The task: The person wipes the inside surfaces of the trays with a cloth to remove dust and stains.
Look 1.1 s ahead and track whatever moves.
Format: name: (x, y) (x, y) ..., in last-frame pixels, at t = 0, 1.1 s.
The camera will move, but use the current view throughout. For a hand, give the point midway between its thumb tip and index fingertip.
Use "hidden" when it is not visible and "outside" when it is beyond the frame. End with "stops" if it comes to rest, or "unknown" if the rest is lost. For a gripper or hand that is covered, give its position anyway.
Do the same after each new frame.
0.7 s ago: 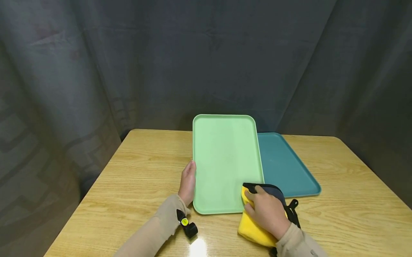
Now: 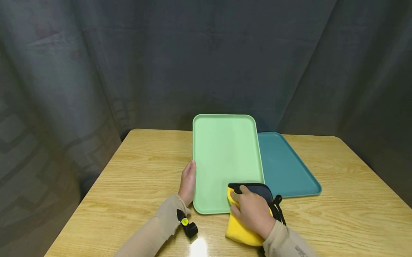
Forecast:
yellow and dark gray cloth: (251, 213) (237, 211)
right hand: (234, 201) (218, 201)

